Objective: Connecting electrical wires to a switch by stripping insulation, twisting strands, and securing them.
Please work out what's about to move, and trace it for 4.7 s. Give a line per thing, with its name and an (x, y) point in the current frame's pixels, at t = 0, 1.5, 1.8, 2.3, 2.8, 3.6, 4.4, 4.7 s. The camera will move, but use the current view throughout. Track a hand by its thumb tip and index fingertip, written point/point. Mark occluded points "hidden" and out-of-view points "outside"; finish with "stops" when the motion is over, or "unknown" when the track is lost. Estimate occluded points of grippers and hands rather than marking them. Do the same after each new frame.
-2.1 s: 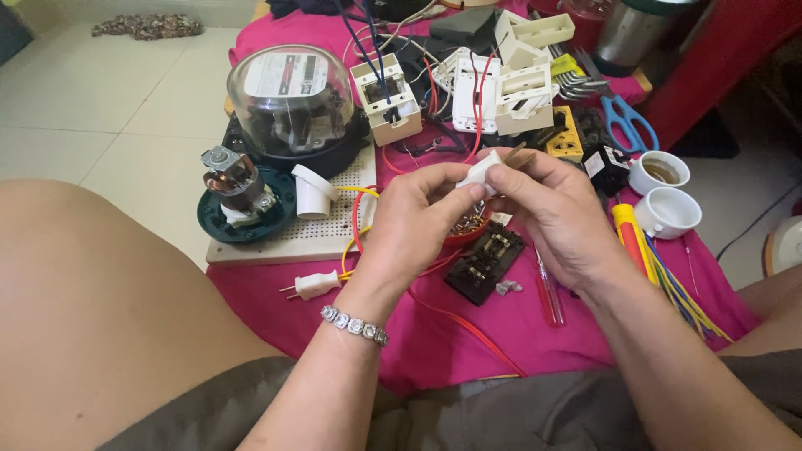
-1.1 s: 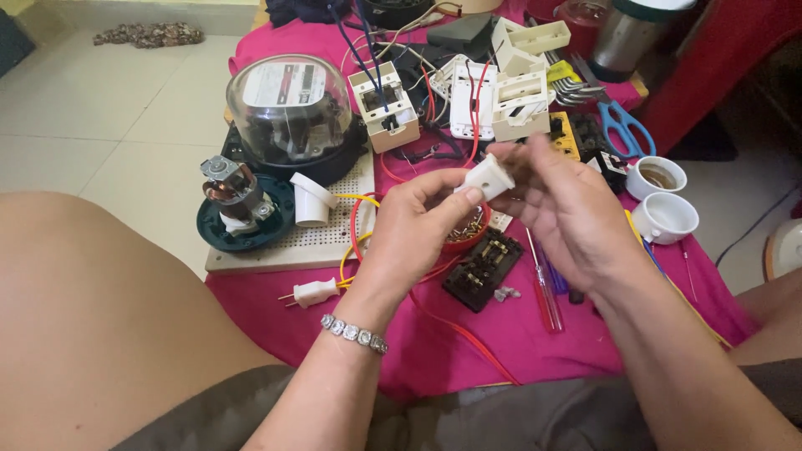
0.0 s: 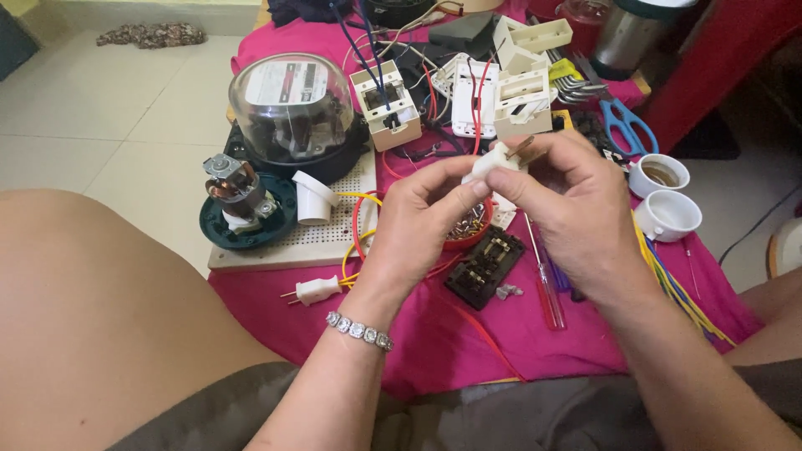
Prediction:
white plug with red cord: (493, 167) (513, 185) (499, 186) (476, 184) (484, 183) (390, 172) (404, 183) (413, 187)
left hand: (481, 189)/(486, 166) (477, 227)/(478, 227) (429, 202)/(433, 200) (460, 212)/(459, 184) (484, 212)/(470, 167) (394, 184)/(385, 181) (404, 195)/(395, 192) (411, 198)/(403, 195)
right hand: (498, 180)/(503, 150) (528, 155)/(534, 178) (512, 165)/(515, 188) (489, 200)/(485, 164) (500, 187)/(497, 151) (513, 211)/(515, 202) (509, 218)/(507, 201) (478, 231)/(474, 228)

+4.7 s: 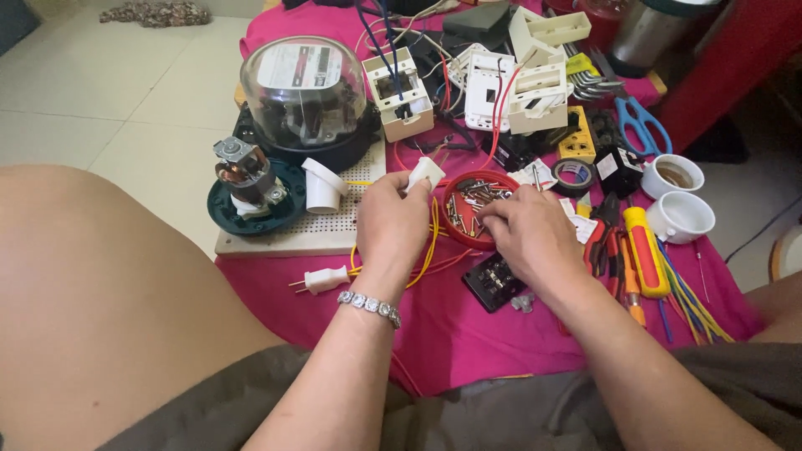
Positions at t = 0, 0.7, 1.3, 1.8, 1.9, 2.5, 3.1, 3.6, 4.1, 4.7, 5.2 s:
white plug with red cord: (425, 174) (431, 175) (457, 182) (464, 186) (451, 184) (427, 174) (465, 169) (433, 151) (401, 157) stops
long screwdriver with clear red handle: (568, 287) (568, 287) (568, 287) (568, 287) (568, 287) (586, 288) (547, 237) (534, 248) (611, 230) (605, 235) (603, 239)
left hand: (424, 185)/(414, 183) (430, 187)/(423, 187) (461, 198)/(451, 191) (467, 200)/(459, 196) (451, 197)/(443, 193) (428, 186)/(420, 182) (466, 175)/(461, 176) (436, 165)/(426, 164) (402, 167)/(389, 159) (395, 163)/(382, 154) (397, 170)/(384, 159)
right hand: (488, 222)/(483, 218) (487, 214)/(489, 218) (472, 193)/(475, 193) (469, 194)/(489, 200) (499, 179)/(514, 192) (558, 220)/(559, 218) (503, 217)/(489, 225) (497, 279)/(479, 231) (530, 250)/(521, 213) (524, 248)/(513, 223) (527, 248)/(513, 224)

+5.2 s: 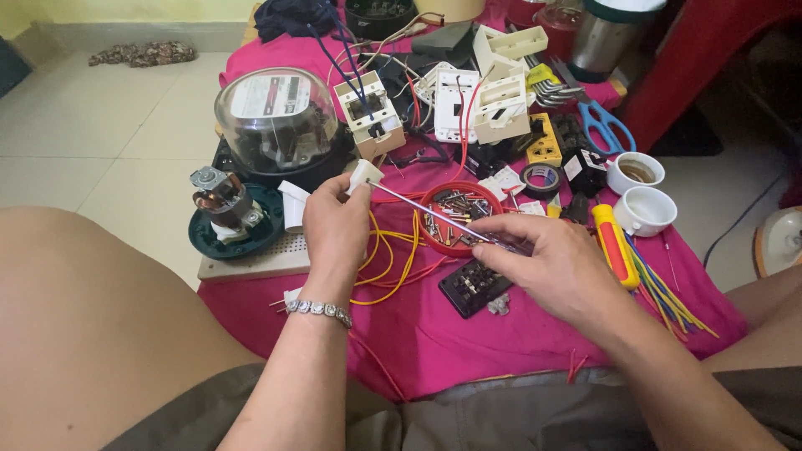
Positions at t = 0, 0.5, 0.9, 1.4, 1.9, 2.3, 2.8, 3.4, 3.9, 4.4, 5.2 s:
long screwdriver with clear red handle: (494, 243) (486, 250) (490, 248) (489, 253) (496, 251) (488, 254) (483, 256) (480, 249) (488, 252) (486, 256) (481, 256)
right hand: (488, 257)/(474, 234) (490, 242)/(468, 242) (481, 255)/(489, 250) (474, 267)/(484, 251) (474, 269)/(486, 244) (487, 236)/(477, 266) (484, 243)/(468, 258) (478, 246)/(475, 247) (472, 262)/(480, 252) (480, 245)/(472, 246) (472, 266)/(470, 250)

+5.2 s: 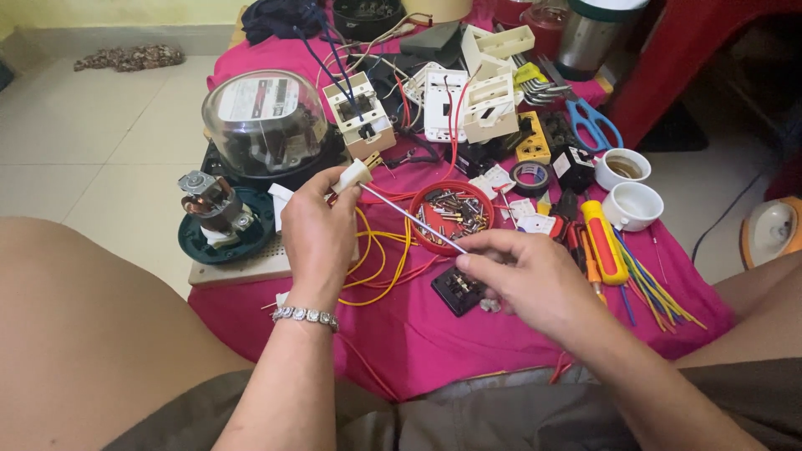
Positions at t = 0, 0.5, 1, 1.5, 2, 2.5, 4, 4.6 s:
white plug with red cord: (352, 177) (356, 178) (356, 175) (350, 172) (354, 173) (357, 169) (348, 150) (351, 146)
long screwdriver with clear red handle: (471, 257) (471, 267) (474, 269) (466, 258) (470, 269) (467, 266) (473, 247) (480, 243)
left hand: (356, 195)/(348, 173) (356, 195)/(349, 174) (355, 190)/(347, 173) (351, 190)/(345, 172) (354, 189)/(348, 170) (356, 187)/(349, 166) (353, 168)/(344, 155) (353, 163)/(342, 151)
right hand: (463, 267)/(460, 251) (457, 266)/(451, 250) (478, 255)/(449, 245) (463, 267)/(448, 246) (477, 254)/(460, 259) (469, 261)/(443, 248) (474, 261)/(460, 234) (477, 260)/(465, 232)

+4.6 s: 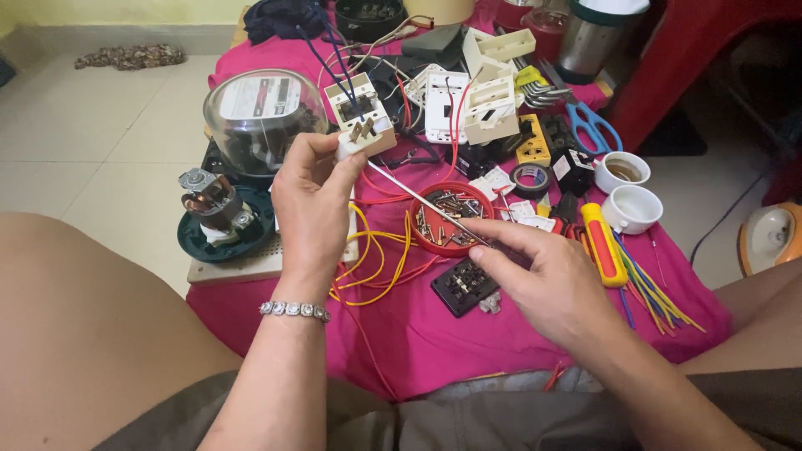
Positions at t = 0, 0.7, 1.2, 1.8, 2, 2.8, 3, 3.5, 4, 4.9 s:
white plug with red cord: (356, 144) (455, 194) (481, 209) (481, 216) (482, 218) (370, 182) (348, 177) (353, 178) (353, 177) (367, 185)
long screwdriver with clear red handle: (482, 242) (511, 210) (510, 224) (511, 249) (509, 253) (479, 241) (469, 254) (469, 257) (475, 258) (473, 263)
left hand: (357, 160)/(347, 148) (444, 188)/(448, 181) (468, 204)/(471, 195) (456, 231)/(456, 223) (459, 237)/(459, 215) (378, 195)/(363, 187) (352, 187)/(342, 185) (356, 192)/(344, 183) (354, 190)/(341, 174) (362, 200)/(355, 186)
right hand: (479, 258)/(468, 231) (483, 207)/(480, 207) (474, 221)/(482, 217) (491, 208)/(493, 227) (494, 212)/(491, 229) (469, 260)/(466, 217) (463, 274)/(450, 239) (464, 273)/(449, 242) (466, 274)/(448, 243) (466, 276)/(451, 256)

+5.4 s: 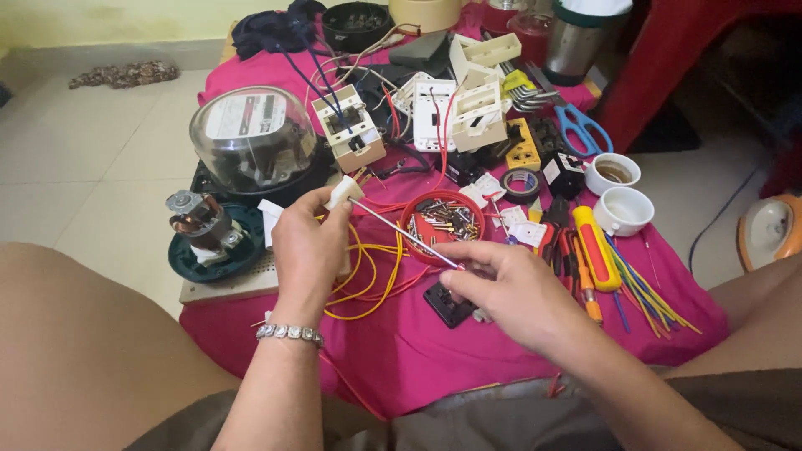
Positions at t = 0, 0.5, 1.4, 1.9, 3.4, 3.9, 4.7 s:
white plug with red cord: (345, 193) (334, 189) (353, 187) (388, 151) (314, 202) (314, 222) (311, 227)
long screwdriver with clear red handle: (460, 268) (525, 226) (507, 246) (511, 270) stops
left hand: (347, 209)/(338, 197) (340, 187)/(330, 187) (327, 172)/(353, 193) (401, 176)/(401, 150) (296, 212)/(295, 162) (385, 199)/(392, 182) (454, 251)/(450, 237)
right hand: (451, 284)/(440, 252) (515, 233)/(521, 213) (507, 258)/(513, 224) (406, 281)/(385, 276) (454, 267)/(429, 225) (423, 304)/(398, 269) (460, 224)/(459, 218)

